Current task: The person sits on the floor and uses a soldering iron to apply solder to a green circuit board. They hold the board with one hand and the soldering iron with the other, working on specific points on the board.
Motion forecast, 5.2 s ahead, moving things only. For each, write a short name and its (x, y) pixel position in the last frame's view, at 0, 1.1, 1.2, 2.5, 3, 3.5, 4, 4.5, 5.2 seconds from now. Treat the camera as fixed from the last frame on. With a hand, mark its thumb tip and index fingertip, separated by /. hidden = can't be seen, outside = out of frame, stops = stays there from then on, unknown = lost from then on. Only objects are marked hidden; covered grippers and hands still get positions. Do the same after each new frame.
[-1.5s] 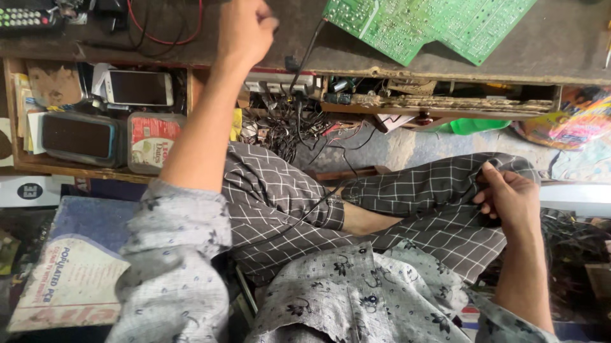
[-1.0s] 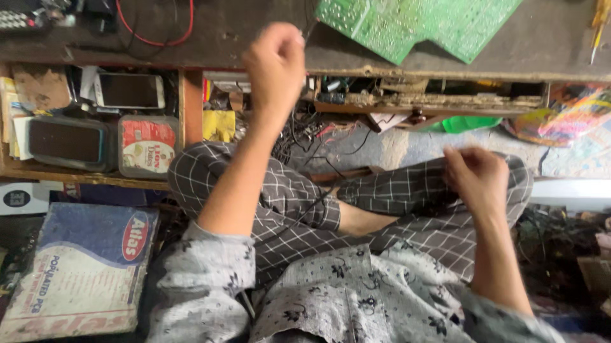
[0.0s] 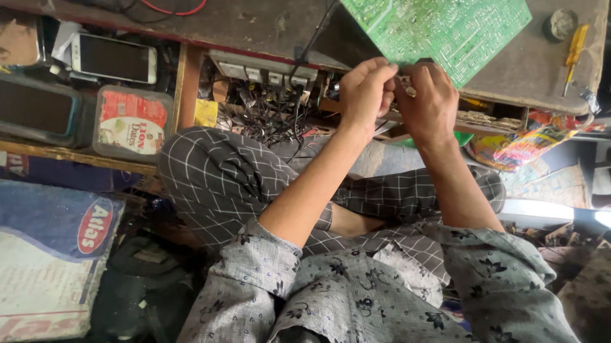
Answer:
green circuit board: (432, 29) outside outside outside outside outside outside outside (422, 1)
left hand: (389, 65)/(389, 64) (374, 34)/(381, 26) (382, 18)/(387, 11) outside outside outside outside outside (362, 18)/(350, 14)
right hand: (396, 79)/(406, 71) (467, 11)/(474, 19) (462, 10)/(473, 21) outside/(461, 1) (446, 16)/(455, 19) (439, 25)/(441, 15) (436, 26)/(436, 17) (433, 34)/(435, 25) (358, 99)/(362, 69)

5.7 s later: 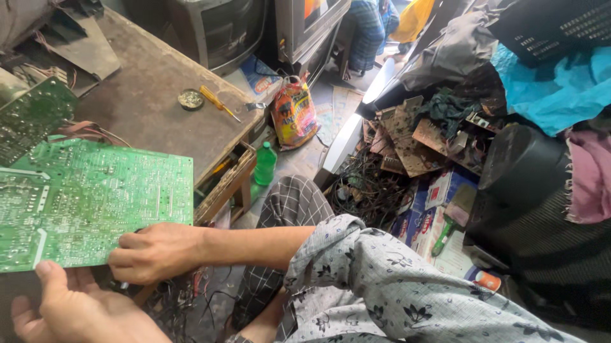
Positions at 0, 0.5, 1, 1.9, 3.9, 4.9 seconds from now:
green circuit board: (91, 202) (102, 202) (117, 201) (127, 197) (94, 189) (94, 189)
left hand: (49, 270)/(26, 283) (48, 271)/(35, 276) (82, 256)/(79, 251) (107, 237)/(90, 252) (5, 279)/(16, 303) outside
right hand: (139, 269)/(134, 261) (134, 273)/(137, 265) (164, 248)/(157, 245) (206, 166)/(209, 135) (261, 187)/(274, 187) outside

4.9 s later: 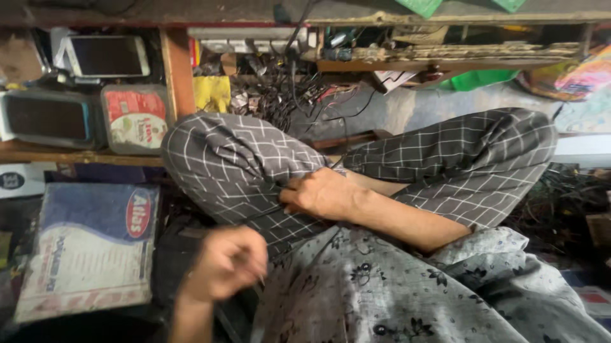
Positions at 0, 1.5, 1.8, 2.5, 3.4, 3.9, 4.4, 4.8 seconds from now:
black two-pin power plug with cord: (243, 259) (205, 23) (218, 35) (189, 29) hidden hidden (233, 65) (224, 53)
left hand: (260, 273)/(257, 265) (203, 20)/(218, 28) (218, 29)/(228, 44) (206, 25)/(186, 19) (270, 47)/(245, 53) unknown

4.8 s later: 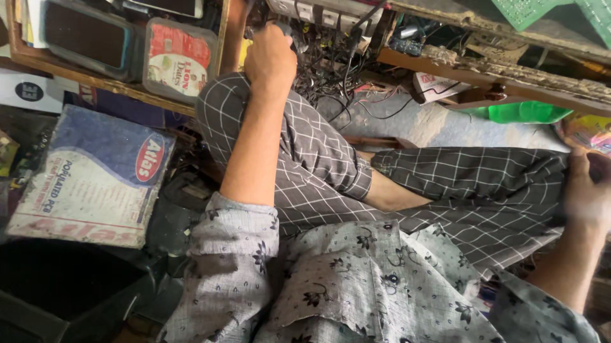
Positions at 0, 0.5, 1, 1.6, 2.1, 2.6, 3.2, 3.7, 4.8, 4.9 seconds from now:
black two-pin power plug with cord: (282, 30) (277, 25) (273, 21) (267, 14) hidden hidden hidden hidden hidden hidden
left hand: (289, 37)/(278, 41) (284, 34)/(274, 45) (286, 30)/(275, 41) (286, 13)/(264, 8) outside outside outside unknown
right hand: (578, 146)/(587, 150) (578, 154)/(586, 157) (576, 153)/(583, 157) (561, 154)/(572, 160) (559, 153)/(569, 164) (562, 146)/(574, 157) (559, 142)/(568, 152) (559, 145)/(567, 155) (555, 154)/(564, 161) (554, 152)/(563, 160)

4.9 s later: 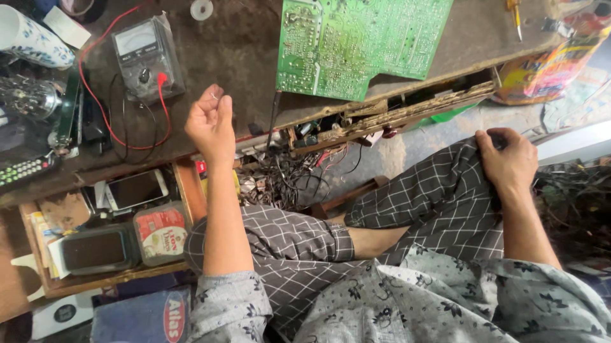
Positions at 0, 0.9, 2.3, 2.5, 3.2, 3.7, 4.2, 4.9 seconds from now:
green circuit board: (361, 40) (361, 40) (361, 40) (361, 40) (370, 30) (367, 21) (368, 52) (368, 52)
thin piece of solder wire: (216, 93) (213, 96) (225, 85) (227, 88) (232, 95) (235, 101) (235, 99) (245, 96)
left hand: (225, 100)/(219, 102) (219, 97)/(207, 99) (232, 80)/(230, 84) (240, 78)/(235, 100) (239, 92)/(234, 107) (244, 94)/(242, 107) (245, 91)/(243, 105) unknown
right hand: (479, 133)/(492, 133) (481, 128)/(492, 127) (484, 120)/(493, 120) (484, 116)/(494, 116) (373, 78)/(370, 89) (368, 72)/(359, 71) (362, 77)/(357, 64) (453, 141)/(452, 131)

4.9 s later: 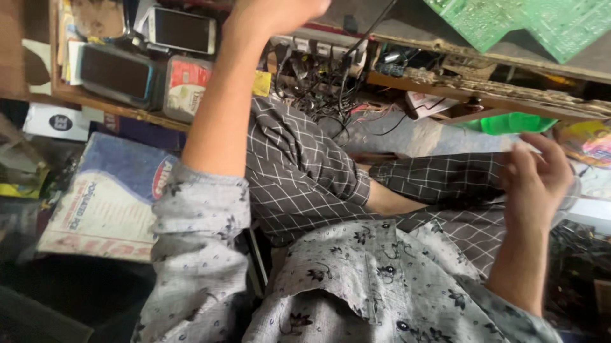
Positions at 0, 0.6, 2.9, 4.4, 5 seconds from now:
small electronic component with leads: hidden hidden hidden (421, 168) (435, 166)
right hand: (516, 150)/(521, 140) (512, 169)/(518, 168) outside (429, 174)/(428, 165) (429, 166)/(434, 166)

